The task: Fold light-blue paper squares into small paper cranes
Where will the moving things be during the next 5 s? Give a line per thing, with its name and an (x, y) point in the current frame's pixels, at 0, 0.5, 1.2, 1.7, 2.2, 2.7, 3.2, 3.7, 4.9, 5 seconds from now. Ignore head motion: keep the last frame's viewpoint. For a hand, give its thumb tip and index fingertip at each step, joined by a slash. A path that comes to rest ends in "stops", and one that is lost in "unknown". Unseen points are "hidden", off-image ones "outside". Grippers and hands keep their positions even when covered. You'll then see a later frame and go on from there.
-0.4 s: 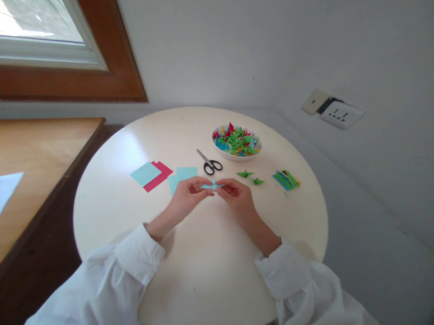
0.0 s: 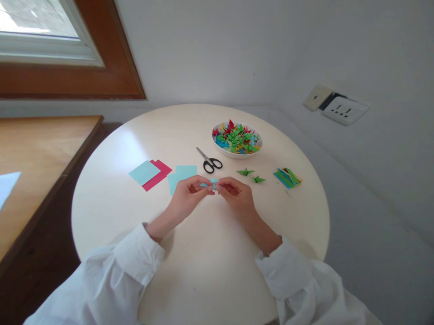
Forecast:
left hand: (217, 189)/(213, 187) (216, 188)/(213, 190) (214, 187)/(209, 189) (214, 190)/(203, 182) (213, 190)/(204, 180) (214, 187)/(211, 194) (211, 185)/(208, 181) (217, 186)/(214, 185) (213, 192)/(212, 191) (214, 193)/(213, 192)
right hand: (217, 187)/(217, 187) (216, 186)/(215, 188) (214, 186)/(216, 187) (212, 188)/(219, 175) (213, 188)/(213, 185) (215, 186)/(215, 187) (214, 188)/(213, 190) (211, 192)/(212, 185) (213, 190)/(214, 192) (214, 190)/(215, 192)

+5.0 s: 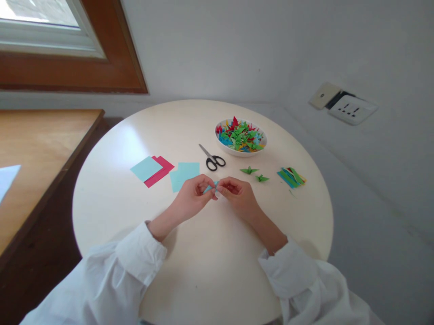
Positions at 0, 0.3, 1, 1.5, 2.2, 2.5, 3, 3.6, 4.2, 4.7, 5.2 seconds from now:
left hand: (217, 191)/(216, 190) (218, 191)/(217, 191) (215, 191)/(216, 192) (219, 186)/(211, 193) (216, 186)/(207, 192) (220, 187)/(204, 191) (225, 190)/(220, 198) (225, 193)/(224, 199) (220, 184)/(216, 191) (213, 181)/(213, 184) (213, 184)/(211, 184)
right hand: (217, 188)/(218, 190) (218, 186)/(218, 190) (219, 184)/(220, 188) (218, 185)/(219, 190) (218, 183)/(225, 175) (215, 182)/(219, 193) (217, 182)/(223, 197) (220, 180)/(225, 196) (218, 184)/(219, 181) (218, 188)/(219, 189) (217, 189)/(214, 189)

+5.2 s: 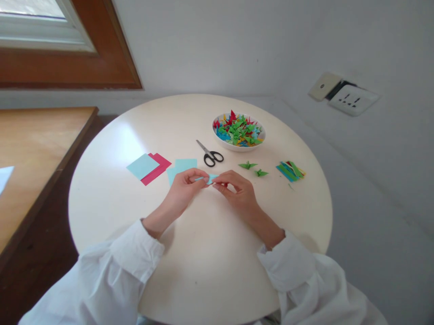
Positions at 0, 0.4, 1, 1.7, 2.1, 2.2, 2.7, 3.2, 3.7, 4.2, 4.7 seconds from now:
right hand: (215, 184)/(212, 184) (215, 182)/(216, 186) (215, 182)/(217, 184) (215, 183)/(217, 184) (215, 183)/(217, 185) (215, 183)/(218, 184) (214, 182)/(222, 177) (216, 180)/(219, 174) (213, 181)/(222, 175) (216, 181)/(222, 178) (212, 187)/(210, 184)

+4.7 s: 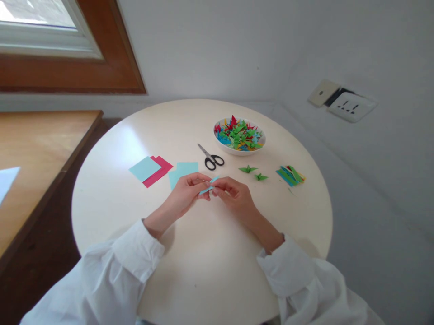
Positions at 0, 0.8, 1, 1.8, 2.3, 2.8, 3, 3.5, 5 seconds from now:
light-blue folded paper: (210, 186) (212, 186) (212, 186) (214, 183) (215, 183) (218, 183) (217, 187) (215, 184) (214, 176)
left hand: (214, 185)/(214, 184) (216, 186)/(216, 189) (213, 186)/(214, 180) (215, 187)/(213, 189) (214, 187)/(212, 190) (217, 190)/(212, 192) (219, 194)/(214, 191) (218, 185)/(213, 183) (213, 181)/(208, 180)
right hand: (213, 190)/(210, 187) (214, 188)/(215, 189) (214, 188)/(215, 189) (214, 185)/(219, 185) (214, 185)/(225, 181) (215, 182)/(224, 175) (214, 184)/(221, 178) (220, 180)/(225, 175) (212, 182)/(215, 183)

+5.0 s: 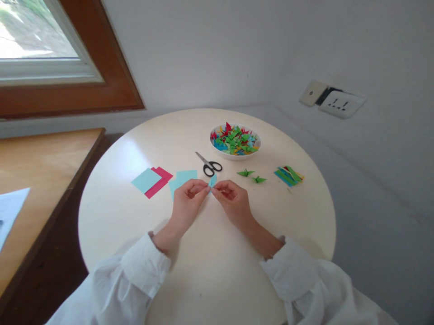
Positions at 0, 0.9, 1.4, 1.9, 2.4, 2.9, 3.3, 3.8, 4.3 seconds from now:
right hand: (211, 190)/(214, 190) (214, 190)/(214, 191) (216, 191)/(210, 193) (217, 192)/(204, 186) (217, 190)/(210, 188) (215, 185)/(211, 181) (215, 186)/(213, 181) (217, 187)/(217, 186) (213, 190)/(212, 189)

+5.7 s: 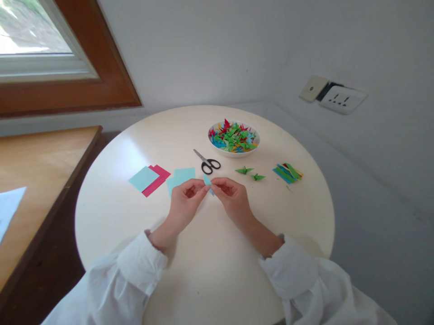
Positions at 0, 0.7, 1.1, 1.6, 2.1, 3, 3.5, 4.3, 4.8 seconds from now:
left hand: (211, 186)/(207, 189) (211, 186)/(203, 184) (210, 186)/(205, 191) (209, 184)/(204, 192) (210, 185)/(206, 196) (208, 185)/(207, 192) (209, 189)/(207, 180) (211, 189)/(209, 191) (210, 189)/(210, 189)
right hand: (211, 186)/(211, 185) (211, 186)/(211, 185) (209, 187)/(213, 184) (205, 190)/(208, 196) (206, 192)/(209, 199) (208, 187)/(209, 192) (211, 187)/(210, 186) (212, 188)/(212, 187) (214, 190)/(212, 191)

